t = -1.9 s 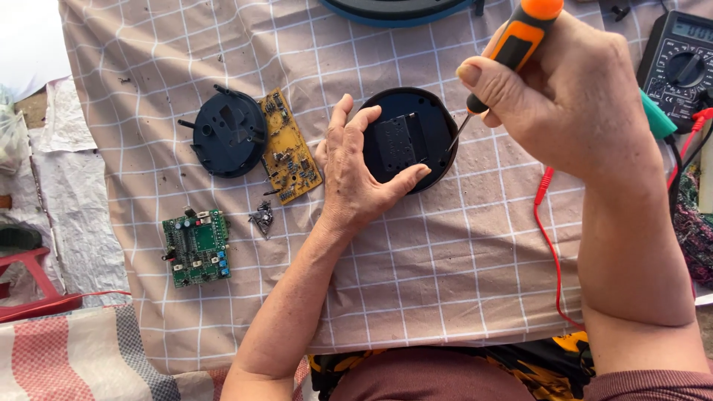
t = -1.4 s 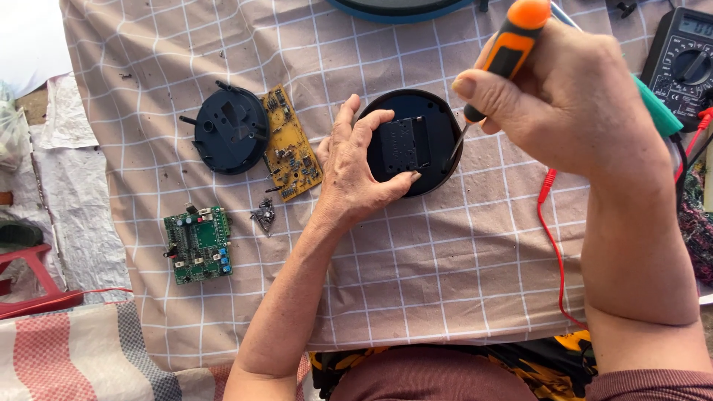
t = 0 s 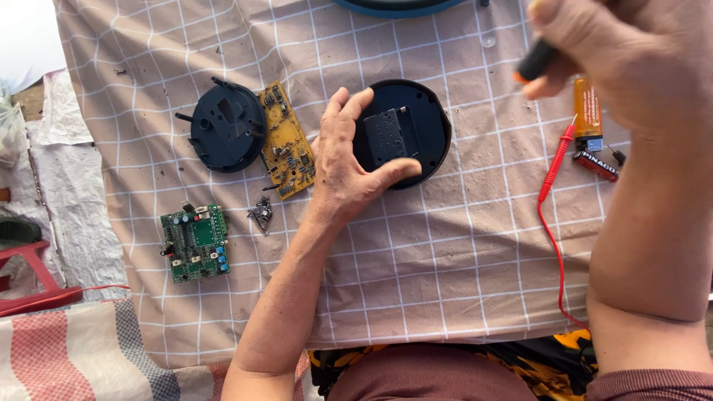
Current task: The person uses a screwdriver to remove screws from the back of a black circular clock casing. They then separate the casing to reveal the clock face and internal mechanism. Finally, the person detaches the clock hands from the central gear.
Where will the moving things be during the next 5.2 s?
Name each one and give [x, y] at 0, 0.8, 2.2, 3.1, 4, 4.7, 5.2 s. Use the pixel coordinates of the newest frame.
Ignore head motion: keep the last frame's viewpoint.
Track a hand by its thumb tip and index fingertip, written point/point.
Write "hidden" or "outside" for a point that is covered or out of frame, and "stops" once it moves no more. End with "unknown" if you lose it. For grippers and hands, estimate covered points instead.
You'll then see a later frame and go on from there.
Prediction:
orange and black screwdriver: [537, 60] [465, 52] stops
black ring-shaped clock casing: [400, 134] [396, 136] [411, 96] [449, 86] [488, 45] [549, 24] [442, 70]
square black clock movement: [389, 136] [380, 143] [392, 150] [387, 145] stops
left hand: [416, 169]/[368, 93] [348, 127]/[342, 93] [360, 127]/[347, 93] [367, 128]/[357, 95] [372, 130]/[366, 99] [370, 130]/[364, 101] [352, 152]/[347, 99]
right hand: [535, 4]/[538, 26] [428, 120]/[433, 103] [431, 149]/[417, 76] [477, 147]/[470, 62] [509, 111]/[524, 30] [574, 72]/outside [531, 84]/[493, 32]

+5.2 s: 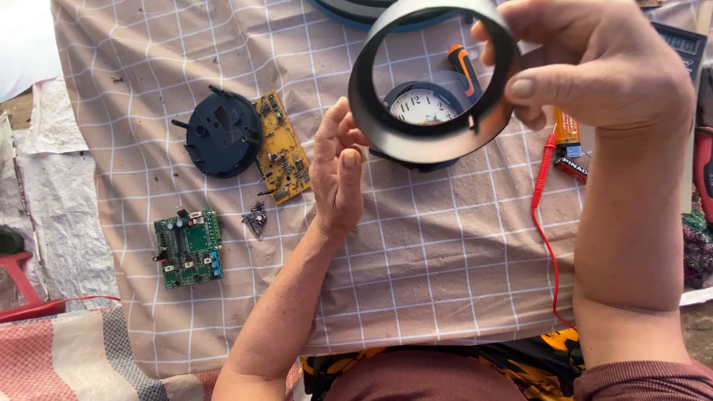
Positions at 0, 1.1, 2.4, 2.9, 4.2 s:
black ring-shaped clock casing: [432, 78] [318, 89] [329, 92] [344, 107] [338, 103]
white clock dial with black backing: [423, 115] [415, 127] [511, 57] [464, 85] [461, 80]
square black clock movement: [383, 143] [383, 143] [383, 143] [383, 143] [405, 139]
left hand: [348, 155]/[342, 106] [282, 130]/[302, 111] [288, 128]/[306, 110] [291, 129]/[309, 111] [292, 122]/[300, 107]
right hand: [513, 91]/[478, 44] [417, 184]/[389, 105] [545, 30]/[541, 29] [491, 53]/[478, 37] [413, 172]/[407, 120]

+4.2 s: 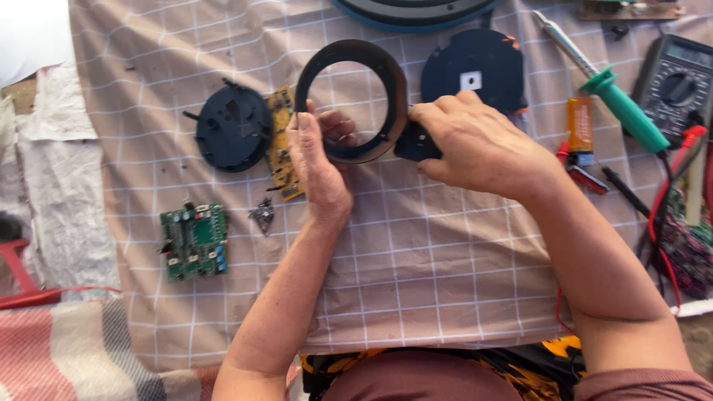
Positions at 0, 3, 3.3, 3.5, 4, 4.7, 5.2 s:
black ring-shaped clock casing: [351, 101] [408, 101] [373, 102] [346, 104] [331, 87] [326, 85] [326, 85]
white clock dial with black backing: [472, 78] [472, 78] [472, 78] [472, 78] [472, 78] [462, 71] [440, 57]
left hand: [304, 119]/[311, 104] [393, 125]/[370, 100] [357, 121]/[324, 93] [325, 113]/[296, 87] [304, 81]/[278, 56] [512, 134]/[484, 29] [511, 131]/[480, 25]

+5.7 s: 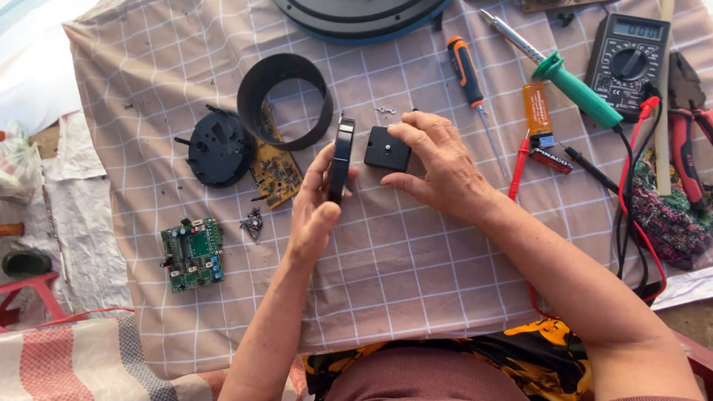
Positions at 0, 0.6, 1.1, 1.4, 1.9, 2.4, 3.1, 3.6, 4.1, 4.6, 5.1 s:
white clock dial with black backing: [341, 162] [345, 160] [347, 161] [340, 161] [373, 150] [392, 174] [368, 178] [367, 181] [372, 184] [374, 187] [378, 196]
square black clock movement: [388, 148] [415, 138] [418, 130] [410, 135] [424, 144] [413, 154] [397, 170] [393, 181] stops
left hand: [332, 211]/[331, 147] [282, 172]/[349, 166] [278, 182]/[350, 168] [321, 179]/[332, 172] [352, 148]/[332, 127] [365, 160]/[352, 136] [346, 161]/[376, 152] [365, 170]/[379, 152] [365, 173]/[376, 143] [365, 172]/[380, 143] [371, 167]/[388, 143]
right hand: [382, 181]/[392, 128] [400, 160]/[407, 118] [402, 154]/[416, 115] [402, 159]/[411, 114] [391, 173]/[405, 116] [383, 193]/[403, 127] [375, 198]/[399, 123] [380, 198]/[388, 143] [387, 192]/[388, 142] [379, 200]/[387, 138] [381, 205]/[389, 145]

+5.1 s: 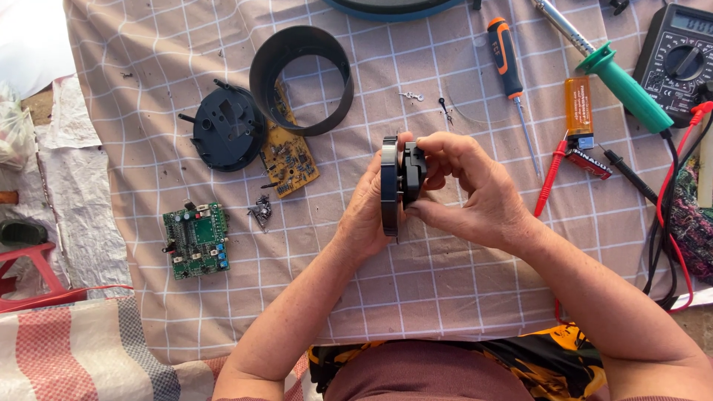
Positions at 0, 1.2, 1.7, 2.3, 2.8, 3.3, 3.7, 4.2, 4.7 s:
square black clock movement: [413, 174] [412, 185] [407, 182] [410, 178] [411, 178] [406, 176] [410, 178] [416, 182] [408, 192]
left hand: [397, 162]/[414, 134] [391, 169]/[410, 144] [397, 158]/[414, 143] [403, 160]/[415, 142] [396, 166]/[413, 138] [405, 153]/[420, 151] [404, 157]/[417, 155] [401, 155]/[418, 139] [395, 163]/[413, 142]
right hand: [405, 202]/[419, 139] [415, 208]/[415, 144] [396, 211]/[409, 136] [403, 211]/[409, 140] [409, 205]/[412, 141] [409, 199]/[412, 140] [407, 203]/[410, 138] [403, 213]/[413, 143] [407, 215]/[410, 154]

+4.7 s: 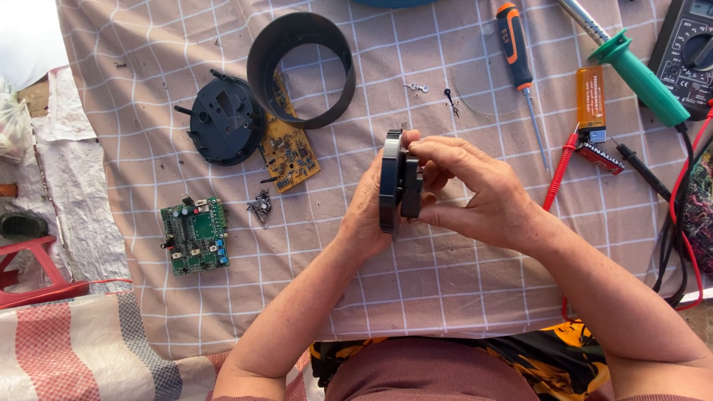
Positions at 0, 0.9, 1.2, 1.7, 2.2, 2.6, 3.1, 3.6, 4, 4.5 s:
white clock dial with black backing: [391, 182] [396, 176] [393, 166] [417, 160] [421, 163] [420, 164] [445, 229] [416, 206] stops
left hand: [398, 156]/[416, 134] [392, 166]/[369, 127] [401, 160]/[355, 122] [387, 149]/[383, 128] [411, 154]/[405, 158] [416, 160]/[409, 156] [437, 233]/[439, 211] [419, 211]/[415, 186] [419, 206]/[415, 172] [418, 208]/[412, 174]
right hand: [409, 210]/[413, 148] [410, 205]/[413, 154] [425, 230]/[401, 157] [419, 172]/[424, 164] [422, 169]/[430, 152] [426, 170]/[433, 152] [531, 82]/[514, 78] [469, 103]/[475, 99] [461, 95]/[460, 86] [445, 102]/[446, 95]

